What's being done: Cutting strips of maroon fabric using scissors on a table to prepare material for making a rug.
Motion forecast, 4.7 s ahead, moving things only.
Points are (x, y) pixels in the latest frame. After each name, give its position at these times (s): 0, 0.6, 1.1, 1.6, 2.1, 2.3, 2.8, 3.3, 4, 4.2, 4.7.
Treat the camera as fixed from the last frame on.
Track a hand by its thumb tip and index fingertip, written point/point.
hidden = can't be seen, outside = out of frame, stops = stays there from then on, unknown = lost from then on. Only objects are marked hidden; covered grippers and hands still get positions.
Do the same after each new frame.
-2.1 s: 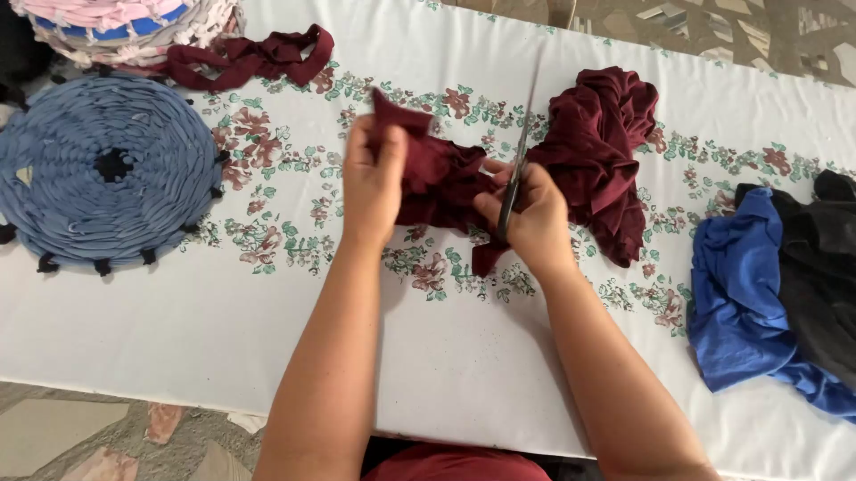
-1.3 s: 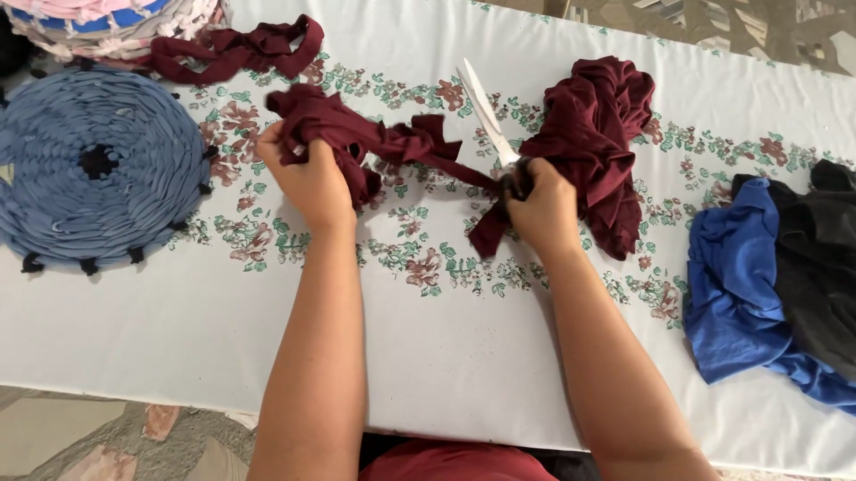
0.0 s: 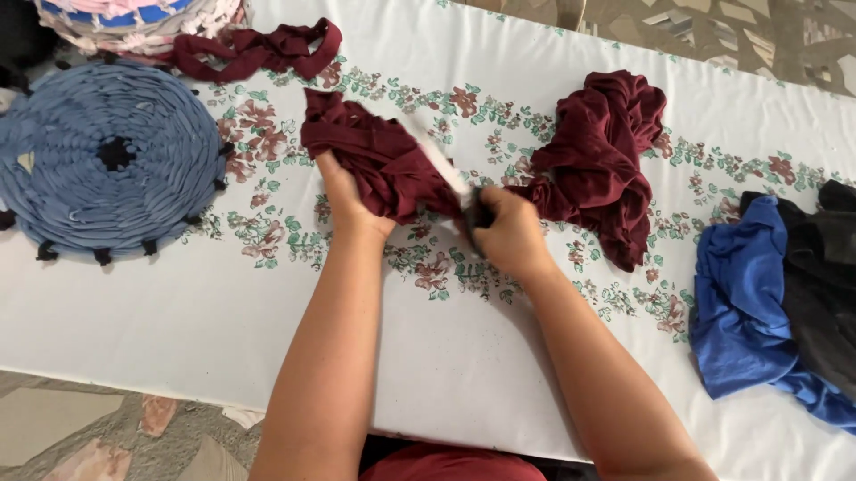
black-handled metal scissors: (455, 182) (551, 154) (677, 144) (610, 122) (578, 134) (632, 121) (504, 130) (727, 106) (773, 120) (656, 114) (555, 124)
bunch of maroon fabric strips: (379, 160) (408, 161) (348, 159) (400, 153) (405, 151) (365, 146) (450, 184) (383, 158) (338, 158) (375, 171) (420, 190)
left hand: (339, 115)/(358, 114) (350, 134)/(361, 134) (324, 134)/(320, 136) (385, 157)/(390, 137) (393, 157)/(396, 123) (351, 120)/(338, 109) (472, 166)/(467, 150) (366, 146)/(357, 117) (316, 134)/(304, 127) (352, 125)/(355, 123) (401, 153)/(417, 151)
right hand: (455, 232)/(466, 213) (502, 187)/(522, 178) (604, 151)/(619, 162) (573, 162)/(598, 164) (540, 150)/(555, 139) (595, 138)/(603, 127) (480, 186)/(498, 175) (658, 122)/(680, 125) (705, 107)/(726, 126) (591, 128)/(627, 116) (510, 167)/(522, 156)

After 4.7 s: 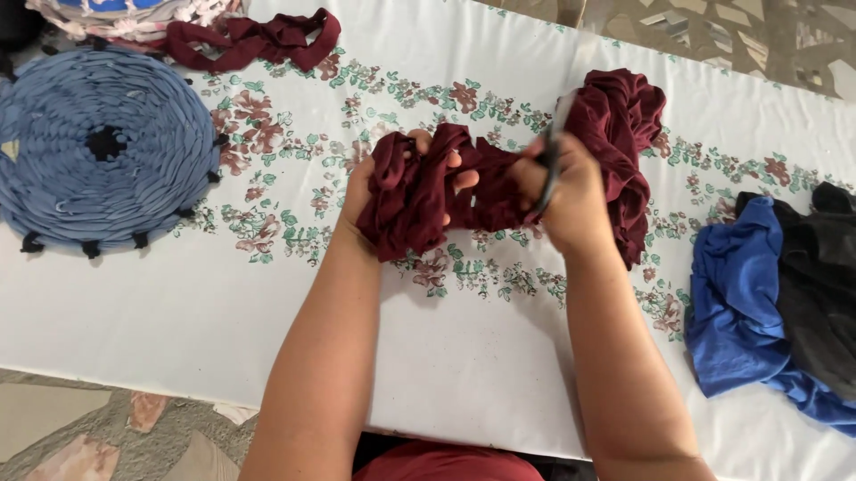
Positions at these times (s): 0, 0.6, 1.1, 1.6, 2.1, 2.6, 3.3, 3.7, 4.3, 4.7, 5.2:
black-handled metal scissors: (559, 123) (490, 136) (618, 103) (526, 128) (658, 95) (787, 120) (482, 140) (544, 144) (730, 105) (756, 105) (437, 171)
bunch of maroon fabric strips: (421, 187) (429, 192) (432, 190) (428, 199) (401, 198) (356, 171) (422, 186) (441, 196) (475, 183) stops
left hand: (403, 150)/(420, 148) (414, 147)/(452, 111) (414, 159)/(443, 132) (412, 166)/(444, 135) (359, 143)/(370, 138) (313, 125)/(309, 119) (382, 115)/(426, 104) (424, 131)/(451, 112) (424, 150)/(422, 128) (400, 128)/(401, 115) (407, 131)/(412, 92)
right hand: (513, 166)/(525, 155) (462, 192)/(487, 175) (562, 144)/(574, 148) (491, 178)/(505, 168) (599, 157)/(608, 144) (721, 119)/(738, 110) (475, 187)/(504, 173) (486, 173)/(521, 163) (637, 134)/(658, 133) (662, 120)/(678, 122) (426, 218)/(451, 205)

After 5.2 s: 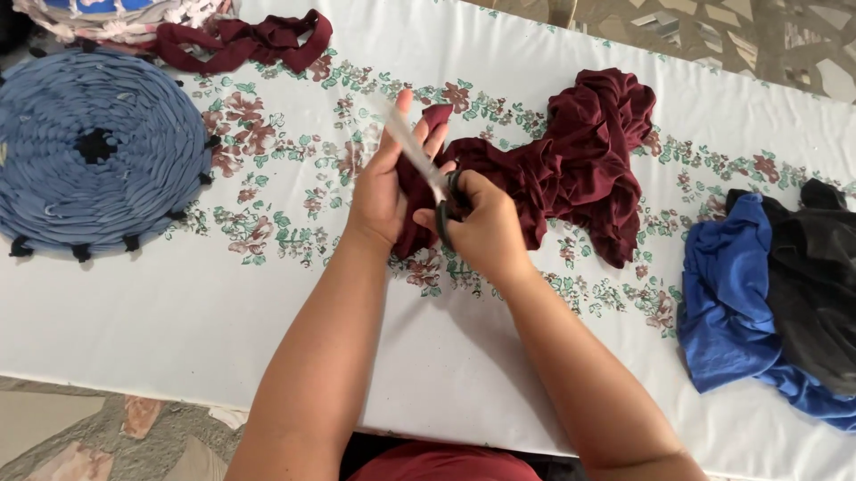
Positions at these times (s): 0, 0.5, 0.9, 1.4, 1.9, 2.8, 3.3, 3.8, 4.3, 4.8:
black-handled metal scissors: (431, 171) (521, 159) (439, 160) (497, 169) (593, 112) (701, 104) (636, 104) (614, 115) (665, 103) (603, 142)
bunch of maroon fabric strips: (468, 180) (447, 192) (451, 189) (433, 190) (475, 190) (487, 186) (504, 184) (328, 127) (282, 121) (267, 131)
maroon shirt piece: (599, 154) (599, 154) (599, 154) (599, 154) (599, 154) (599, 154) (599, 154) (599, 154) (599, 154) (629, 128)
left hand: (400, 131)/(405, 93) (381, 118)/(398, 87) (370, 117)/(398, 81) (353, 114)/(372, 74) (449, 198)/(464, 166) (335, 111)/(340, 104) (525, 235)/(485, 129) (311, 139)/(270, 114) (369, 155)/(366, 135) (530, 235)/(527, 181)
right hand: (420, 218)/(445, 205) (486, 166)/(489, 157) (429, 224)/(430, 206) (465, 177)/(475, 168) (528, 152)/(549, 149) (624, 133)/(644, 137) (577, 149)/(590, 137) (578, 158)/(592, 154) (617, 149)/(635, 150) (555, 185)/(575, 174)

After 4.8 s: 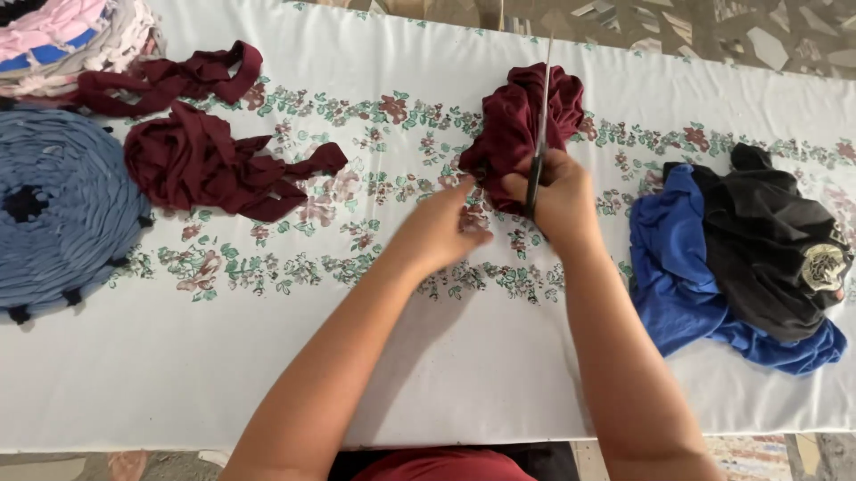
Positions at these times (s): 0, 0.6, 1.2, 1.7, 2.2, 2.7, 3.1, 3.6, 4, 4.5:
black-handled metal scissors: (542, 136) (515, 170) (500, 201) (530, 163) (677, 167) (650, 165) (650, 163) (688, 153) (476, 207) (531, 193)
maroon shirt piece: (524, 131) (443, 162) (447, 167) (450, 174) (449, 177) (472, 167) (512, 119) (507, 141) (491, 144) (456, 148)
left hand: (484, 235)/(475, 182) (379, 156)/(326, 143) (443, 198)/(449, 177) (404, 203)/(411, 196) (394, 191)/(400, 193) (440, 176)/(437, 183) (434, 66)/(438, 98) (446, 204)/(436, 186) (452, 246)/(453, 183) (458, 239)/(447, 185)
right hand: (502, 183)/(521, 170) (503, 220)/(528, 207) (472, 277)/(473, 254) (502, 219)/(543, 203) (597, 189)/(613, 186) (573, 184)/(596, 185) (585, 187)/(603, 185) (643, 182)/(675, 182) (451, 254)/(474, 226) (472, 250)/(498, 225)

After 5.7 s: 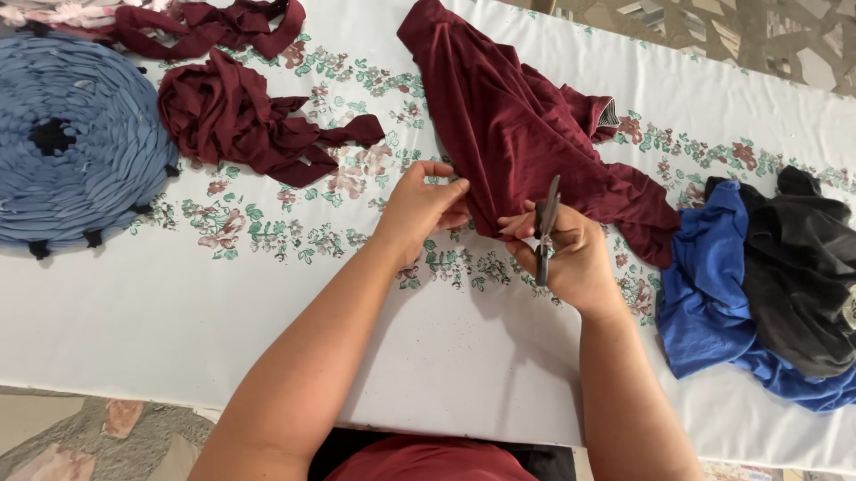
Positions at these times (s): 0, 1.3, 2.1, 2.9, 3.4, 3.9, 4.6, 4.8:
black-handled metal scissors: (546, 234) (549, 177) (470, 226) (456, 247) (479, 235) (679, 162) (694, 160) (701, 161)
maroon shirt piece: (524, 140) (514, 149) (521, 150) (520, 150) (517, 150) (521, 129) (529, 129) (533, 124)
left hand: (463, 183)/(450, 173) (454, 220)/(448, 219) (427, 208)/(428, 204) (433, 147)/(448, 148) (452, 167)/(467, 142) (495, 181)/(503, 170) (538, 149)/(537, 151) (540, 150)/(538, 148)
right hand: (506, 247)/(521, 240) (553, 222)/(566, 210) (476, 260)/(486, 247) (456, 284)/(479, 269) (469, 283)/(479, 262) (591, 215)/(602, 205) (617, 206)/(622, 198) (626, 194)/(636, 190)

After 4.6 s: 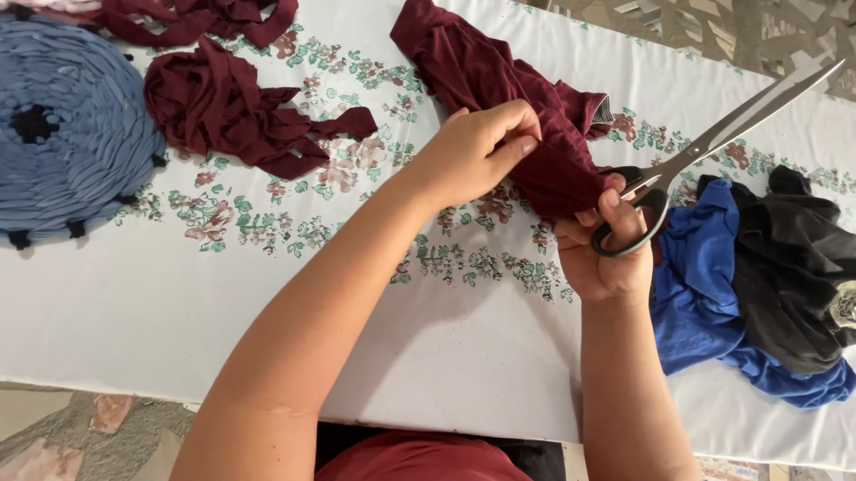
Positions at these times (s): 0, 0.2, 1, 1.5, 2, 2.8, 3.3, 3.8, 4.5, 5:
black-handled metal scissors: (689, 155) (695, 155) (548, 228) (489, 242) (461, 234) (584, 166) (608, 169) (622, 168) (446, 211) (457, 205)
maroon shirt piece: (524, 120) (529, 115) (510, 140) (509, 142) (505, 143) (516, 120) (514, 120) (513, 115) (508, 116) (517, 125)
left hand: (533, 141)/(532, 143) (535, 141)/(534, 140) (441, 199)/(452, 203) (432, 156)/(433, 161) (417, 139)/(443, 150) (470, 104)/(504, 112) (458, 168)/(507, 205) (496, 143)/(493, 146) (401, 104)/(413, 87) (431, 124)/(426, 89)
right hand: (610, 199)/(616, 192) (620, 188)/(630, 184) (494, 277)/(510, 256) (463, 284)/(473, 264) (453, 287)/(466, 263) (520, 209)/(524, 212) (519, 200)/(543, 195) (518, 192)/(550, 192) (473, 244)/(430, 277) (476, 232)/(441, 266)

